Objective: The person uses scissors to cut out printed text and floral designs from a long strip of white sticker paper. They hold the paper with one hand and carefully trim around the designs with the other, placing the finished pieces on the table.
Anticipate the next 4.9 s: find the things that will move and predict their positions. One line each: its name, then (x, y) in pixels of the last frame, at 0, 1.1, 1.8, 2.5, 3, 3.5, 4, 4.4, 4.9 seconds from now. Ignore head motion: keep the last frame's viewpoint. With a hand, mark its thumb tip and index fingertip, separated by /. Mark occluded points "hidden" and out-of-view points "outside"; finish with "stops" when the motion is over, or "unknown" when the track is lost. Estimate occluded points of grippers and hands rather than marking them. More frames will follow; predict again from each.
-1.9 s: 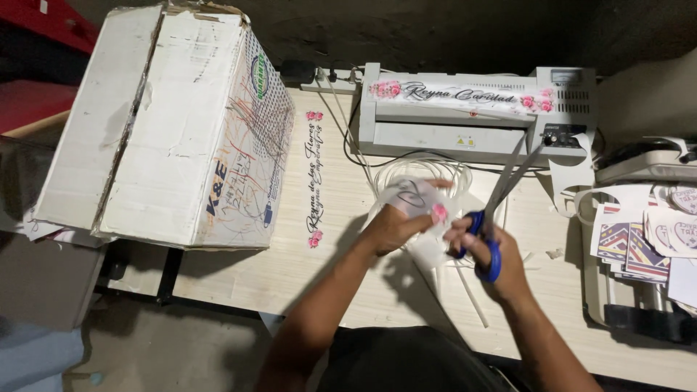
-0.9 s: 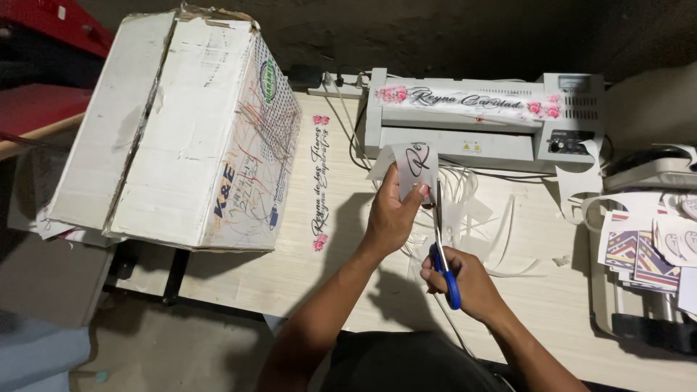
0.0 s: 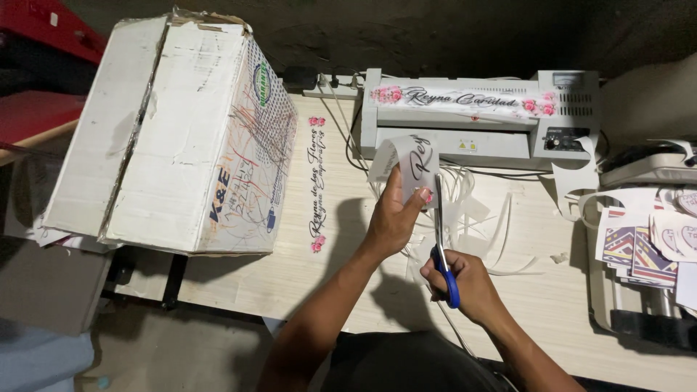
blue-handled scissors: (441, 246) (447, 246) (452, 240) (452, 248) (454, 248) (458, 248) (455, 253) (458, 250) (463, 240)
Reyna Esperanza printed strip: (414, 163) (430, 184) (433, 187) (434, 193) (436, 203) (439, 211) (436, 204) (439, 210) (446, 213)
left hand: (425, 189)/(418, 156) (429, 209)/(432, 162) (433, 223)/(438, 175) (427, 206)/(434, 157) (428, 214)/(435, 167) (433, 224)/(439, 177) (427, 195)/(436, 148) (429, 208)/(440, 158) (436, 221)/(449, 172)
right hand: (423, 269)/(427, 275) (428, 264)/(430, 269) (432, 257)/(431, 257) (431, 272)/(427, 256) (433, 268)/(426, 255) (434, 262)/(427, 252) (435, 266)/(427, 257) (434, 265)/(427, 254) (441, 254)/(434, 246)

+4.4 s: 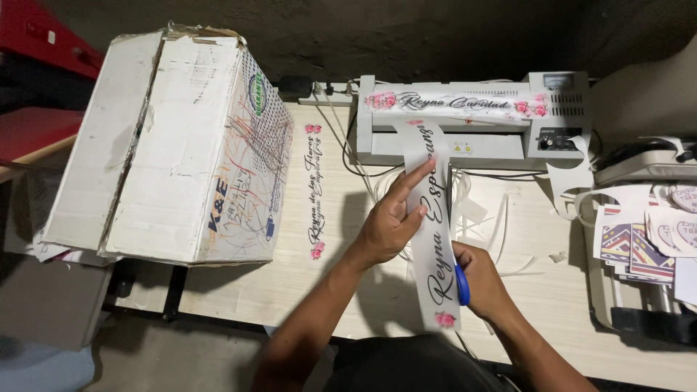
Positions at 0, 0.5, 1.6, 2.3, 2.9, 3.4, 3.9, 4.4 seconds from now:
blue-handled scissors: (455, 253) (460, 242) (457, 246) (464, 233) (465, 229) (516, 197) (515, 200) (494, 207)
Reyna Esperanza printed strip: (433, 213) (440, 216) (437, 220) (444, 225) (445, 224) (438, 229) (446, 212) (420, 216)
left hand: (424, 212)/(433, 162) (432, 224)/(442, 176) (428, 211)/(438, 165) (435, 232)/(445, 187) (436, 233)/(449, 193) (428, 236)/(441, 234) (437, 263)/(437, 264) (448, 225)/(439, 191)
right hand: (432, 268)/(425, 257) (438, 257)/(432, 249) (436, 261)/(430, 250) (439, 249)/(436, 236) (442, 246)/(439, 234) (481, 215)/(480, 213) (477, 213)/(475, 216) (459, 226)/(458, 233)

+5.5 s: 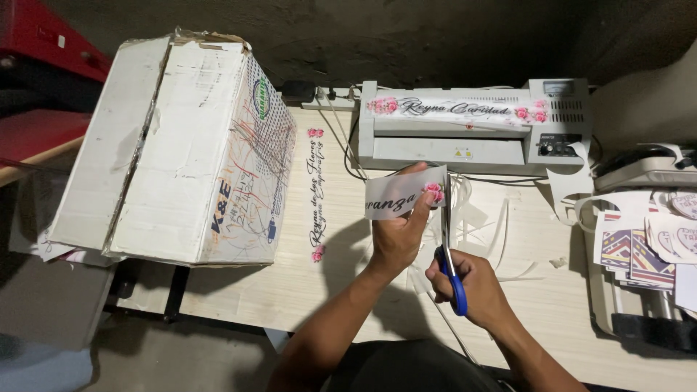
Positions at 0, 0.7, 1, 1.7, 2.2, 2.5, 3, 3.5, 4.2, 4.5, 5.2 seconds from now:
blue-handled scissors: (448, 248) (449, 252) (448, 251) (459, 240) (485, 202) (439, 241) (439, 234) (440, 235) (441, 243) (446, 242) (452, 238)
Reyna Esperanza printed strip: (399, 197) (399, 195) (402, 197) (407, 193) (435, 189) (414, 152) (421, 157) (417, 155) (424, 171) (431, 180) (438, 189)
left hand: (430, 197)/(422, 169) (429, 196)/(420, 167) (431, 195)/(422, 169) (437, 198)/(429, 165) (440, 206)/(438, 182) (416, 171)/(414, 151) (424, 175)/(422, 154) (426, 183)/(416, 145) (421, 191)/(419, 146) (427, 205)/(428, 158) (432, 211)/(431, 168)
right hand: (428, 272)/(431, 278) (426, 277)/(429, 277) (428, 273)/(432, 279) (436, 259)/(440, 263) (452, 217)/(453, 221) (422, 264)/(425, 262) (422, 256)/(426, 260) (424, 256)/(427, 262) (422, 264)/(427, 270) (426, 257)/(427, 263) (432, 256)/(431, 259)

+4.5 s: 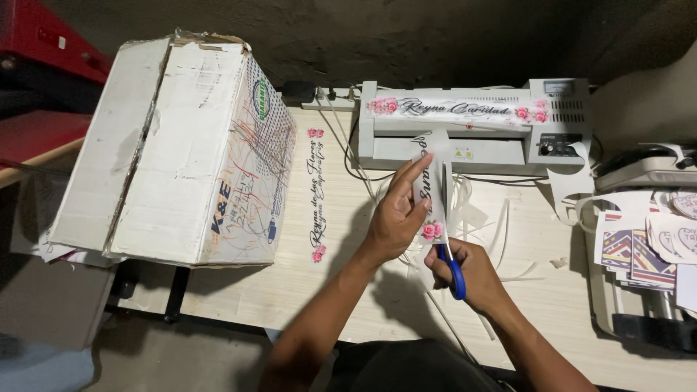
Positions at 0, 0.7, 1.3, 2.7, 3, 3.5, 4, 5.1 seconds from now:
blue-handled scissors: (448, 242) (453, 238) (459, 241) (458, 244) (458, 242) (457, 244) (458, 242) (465, 230)
Reyna Esperanza printed strip: (433, 180) (440, 189) (442, 206) (446, 201) (446, 209) (443, 213) (442, 214) (451, 221)
left hand: (429, 204)/(430, 158) (434, 211)/(434, 167) (433, 210)/(440, 159) (436, 200)/(444, 156) (436, 208)/(445, 163) (431, 192)/(433, 148) (431, 199)/(436, 151) (441, 227)/(448, 181)
right hand: (427, 257)/(429, 263) (433, 256)/(433, 259) (436, 266)/(430, 249) (439, 257)/(431, 250) (441, 261)/(434, 249) (440, 262)/(433, 256) (439, 257)/(430, 250) (442, 247)/(439, 235)

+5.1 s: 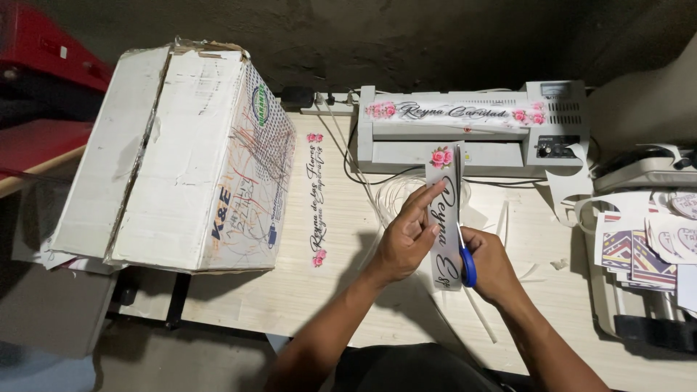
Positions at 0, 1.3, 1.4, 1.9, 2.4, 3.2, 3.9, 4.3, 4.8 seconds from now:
blue-handled scissors: (462, 233) (524, 181) (542, 152) (543, 98) (514, 155) (408, 271) (413, 278) (405, 276) (397, 273)
Reyna Esperanza printed strip: (445, 224) (428, 151) (439, 137) (447, 118) stops
left hand: (437, 230)/(443, 184) (389, 144)/(370, 111) (387, 141)/(376, 117) (390, 141)/(380, 121) (324, 233)/(325, 220) (315, 264)/(307, 250) (318, 270)/(304, 252) (319, 266)/(311, 250) (313, 258)/(308, 246)
right hand: (440, 250)/(437, 239) (497, 196)/(499, 202) (511, 163)/(514, 169) (525, 115)/(524, 114) (491, 170)/(506, 165) (404, 294)/(407, 282) (409, 303)/(411, 290) (399, 304)/(405, 291) (393, 298)/(396, 286)

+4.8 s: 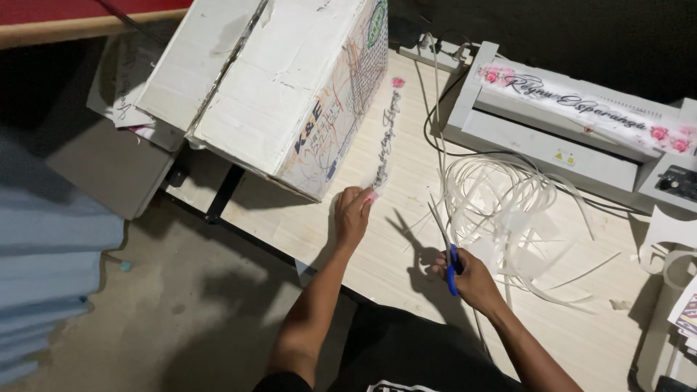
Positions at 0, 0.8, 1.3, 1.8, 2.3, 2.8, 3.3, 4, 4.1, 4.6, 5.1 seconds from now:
blue-handled scissors: (449, 247) (449, 243) (469, 216) (519, 218) (517, 245) (508, 245) (511, 247) (530, 244) (565, 235) (539, 225) (499, 245)
Reyna de las Flores printed strip: (387, 139) (389, 144) (431, 195) (464, 230) (460, 179) (469, 179) (477, 178) (480, 187) (487, 201) (493, 182) (493, 151)
left hand: (371, 203)/(371, 189) (375, 201)/(372, 187) (438, 240)/(432, 218) (477, 244)/(490, 220) (492, 188)/(482, 154) (505, 188)/(507, 160) (514, 188)/(519, 160) (515, 203)/(525, 174) (518, 217)/(536, 196) (509, 205)/(506, 179) (511, 175)/(511, 145)
right hand: (436, 269)/(441, 260) (436, 265)/(441, 257) (446, 230)/(448, 225) (498, 246)/(495, 237) (494, 262)/(492, 255) (482, 265)/(483, 264) (485, 263)/(485, 270) (504, 257)/(503, 260) (526, 250)/(520, 245) (508, 239)/(506, 238) (474, 267)/(475, 268)

